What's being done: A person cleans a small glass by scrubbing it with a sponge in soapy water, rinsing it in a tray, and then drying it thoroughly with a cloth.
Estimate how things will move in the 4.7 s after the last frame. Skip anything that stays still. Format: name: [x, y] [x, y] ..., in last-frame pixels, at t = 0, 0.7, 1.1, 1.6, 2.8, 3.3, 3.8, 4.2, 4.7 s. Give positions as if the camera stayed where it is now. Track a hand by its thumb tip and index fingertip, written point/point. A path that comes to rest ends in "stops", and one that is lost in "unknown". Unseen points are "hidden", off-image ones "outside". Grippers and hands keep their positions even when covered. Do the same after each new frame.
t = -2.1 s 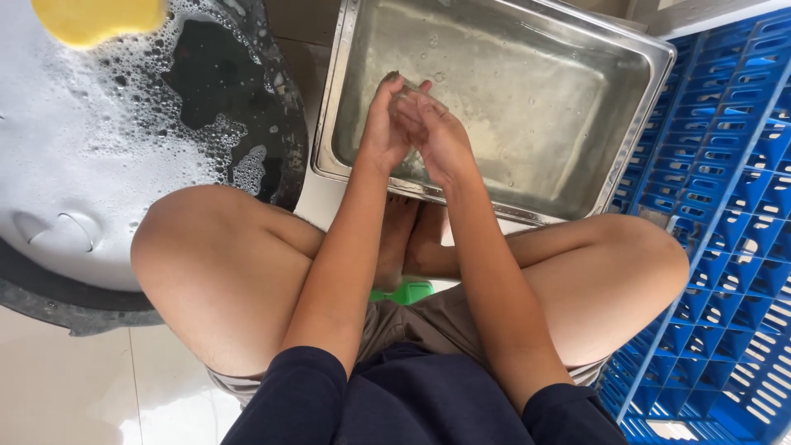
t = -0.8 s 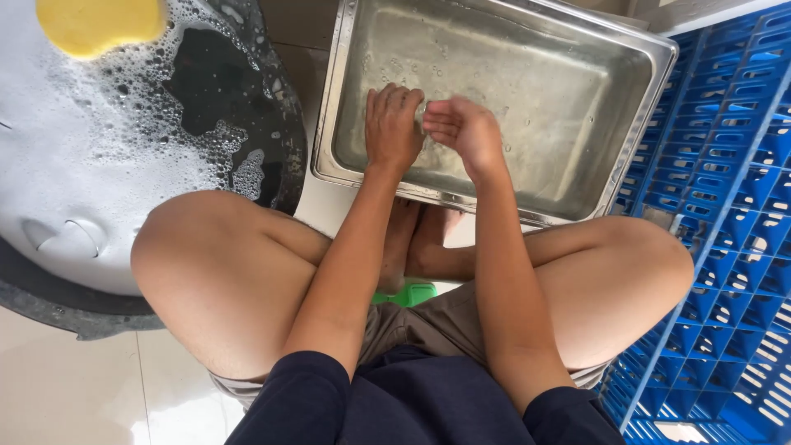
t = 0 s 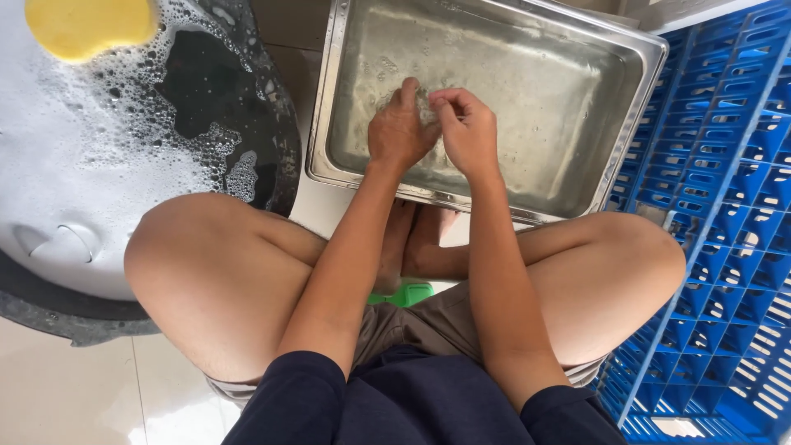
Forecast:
small clear drinking glass: [426, 109] [424, 106] [416, 103] [419, 107] [423, 100] [430, 104] [430, 108] [433, 98] [412, 82]
left hand: [443, 118]/[415, 88] [410, 66]/[435, 79] [401, 72]/[415, 80] [407, 65]/[426, 78] [424, 73]/[411, 94] [417, 82]/[427, 87] [427, 70]/[427, 98] [426, 71]/[422, 94] [440, 89]/[422, 68]
right hand: [440, 101]/[429, 100] [455, 97]/[440, 92] [475, 114]/[458, 112] [470, 125]/[480, 121] [430, 148]/[408, 112] [405, 133]/[401, 90] [405, 140]/[393, 94] [432, 137]/[419, 138] [463, 103]/[451, 115]

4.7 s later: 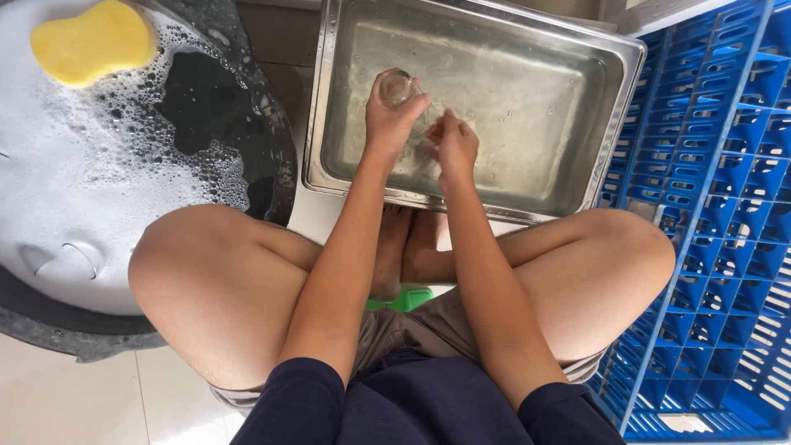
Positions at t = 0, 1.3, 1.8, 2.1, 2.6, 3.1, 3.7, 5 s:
small clear drinking glass: [398, 91] [412, 106] [428, 110] [427, 106] [426, 85] [445, 80] [435, 67] [386, 50]
left hand: [425, 97]/[408, 78] [402, 73]/[409, 85] [409, 93]/[414, 86] [410, 90]/[407, 74] [416, 81]/[401, 36] [418, 96]/outside [397, 85]/outside [406, 20]/[409, 15]
right hand: [449, 109]/[438, 121] [416, 118]/[413, 93] [422, 100]/[438, 92] [448, 88]/[438, 84] [422, 109]/[447, 46] [449, 122]/[471, 21] [468, 93]/[464, 27] [440, 29]/[416, 64]

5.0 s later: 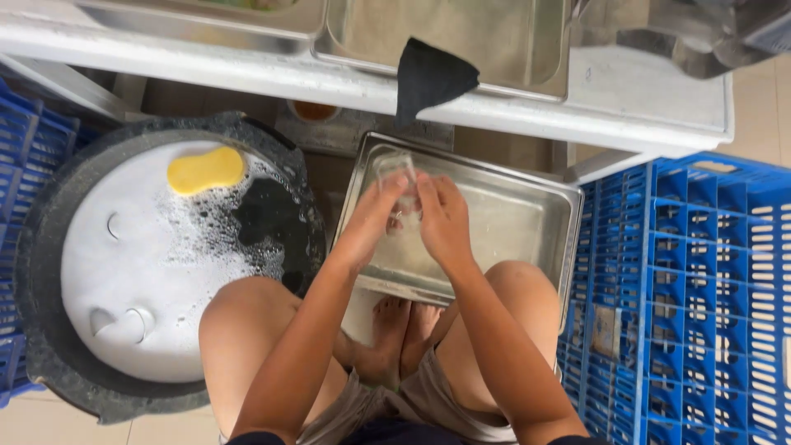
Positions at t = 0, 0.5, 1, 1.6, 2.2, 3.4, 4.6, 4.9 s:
small clear drinking glass: [397, 185] [385, 163] [382, 154] [389, 170] [382, 190] [387, 192] stops
black cloth: [430, 78] [430, 78] [431, 91] [434, 154] [406, 176] [430, 220] [426, 186] [419, 219]
left hand: [407, 173]/[410, 170] [365, 121]/[375, 130] [362, 144]/[380, 133] [388, 160]/[378, 144] [366, 179]/[374, 163] [351, 171]/[386, 162] [377, 180]/[384, 149] [371, 181]/[390, 167]
right hand: [426, 177]/[413, 193] [406, 145]/[404, 151] [425, 83]/[432, 72] [443, 185]/[442, 171] [400, 221]/[393, 186] [442, 231]/[418, 218] [423, 217]/[420, 183] [430, 236]/[408, 225]

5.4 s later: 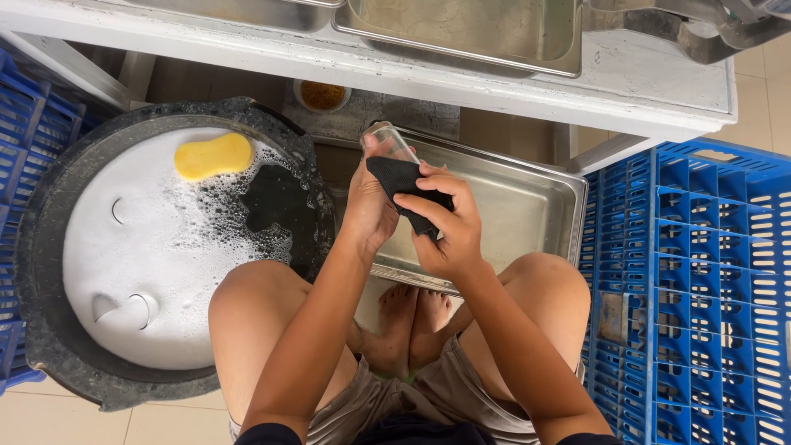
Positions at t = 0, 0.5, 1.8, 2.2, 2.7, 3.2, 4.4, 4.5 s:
small clear drinking glass: [393, 158] [386, 156] [418, 167] [418, 176] [422, 176] [379, 155] [393, 174] [399, 179]
black cloth: [410, 192] [428, 186] [413, 173] [414, 170] [417, 171] [402, 195] [472, 146] [427, 170]
left hand: [369, 140]/[391, 142] [374, 135]/[380, 138] [417, 154]/[433, 160] [433, 160]/[418, 163] [445, 178]/[424, 163] [366, 131]/[392, 129] [359, 142]/[400, 153] [372, 148]/[409, 152]
right hand: [419, 206]/[397, 198] [431, 184]/[434, 175] [400, 231]/[409, 153] [414, 213]/[412, 218] [421, 218]/[404, 196] [409, 254]/[395, 185] [461, 187]/[466, 169] [426, 215]/[424, 188]

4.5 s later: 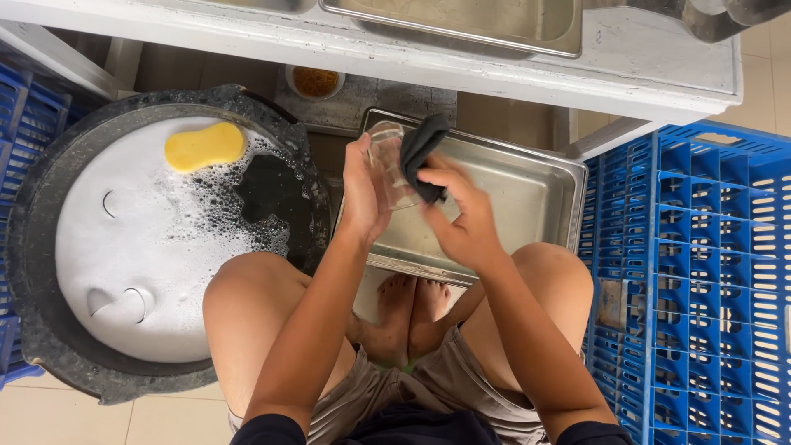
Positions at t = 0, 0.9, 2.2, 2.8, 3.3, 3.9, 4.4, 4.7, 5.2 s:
small clear drinking glass: [394, 166] [417, 167] [421, 171] [409, 169] [402, 184] [406, 178] [404, 173] stops
black cloth: [423, 156] [420, 178] [430, 183] [427, 182] [413, 188] [426, 181] [427, 179] [422, 181] [427, 178]
left hand: [366, 133]/[404, 137] [398, 160]/[405, 140] [415, 159]/[420, 163] [387, 145]/[419, 151] [405, 142]/[414, 170] [406, 138]/[427, 166] [397, 151]/[410, 165] [412, 149]/[420, 162] [406, 146]/[411, 151]
right hand: [421, 202]/[419, 174] [438, 160]/[428, 150] [427, 168]/[442, 144] [426, 181]/[439, 136] [412, 200]/[407, 151] [437, 175]/[422, 170] [434, 180]/[429, 171] [435, 174]/[420, 164] [438, 170]/[428, 157]

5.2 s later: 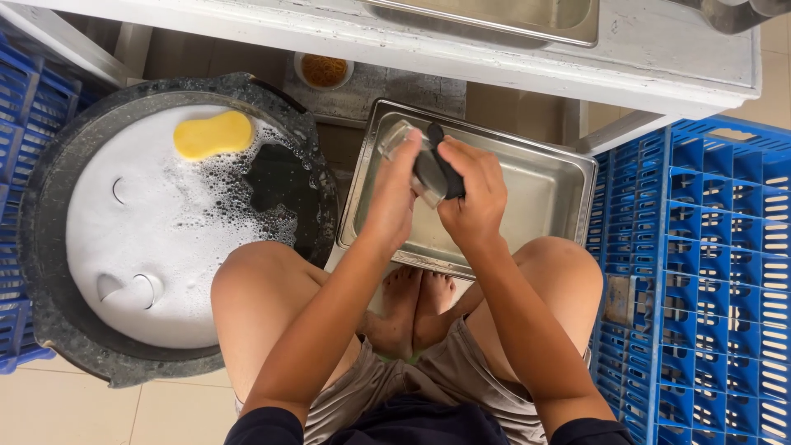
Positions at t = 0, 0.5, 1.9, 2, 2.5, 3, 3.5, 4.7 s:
small clear drinking glass: [414, 162] [414, 160] [407, 152] [402, 149] [380, 138] [411, 152] [417, 147] [431, 178]
black cloth: [439, 167] [438, 169] [424, 182] [437, 194] [409, 167] [405, 153] [404, 138] [483, 149]
left hand: [417, 135]/[420, 141] [409, 139]/[424, 147] [369, 122]/[432, 134] [370, 119]/[411, 135] [377, 121]/[384, 129] [411, 151]/[426, 133] [439, 137]/[429, 134] [437, 168]/[452, 151]
right hand: [449, 159]/[440, 146] [447, 162]/[446, 149] [441, 196]/[415, 158] [449, 192]/[426, 169] [413, 186]/[416, 169] [421, 220]/[413, 140] [412, 206]/[398, 140] [506, 133]/[469, 141]

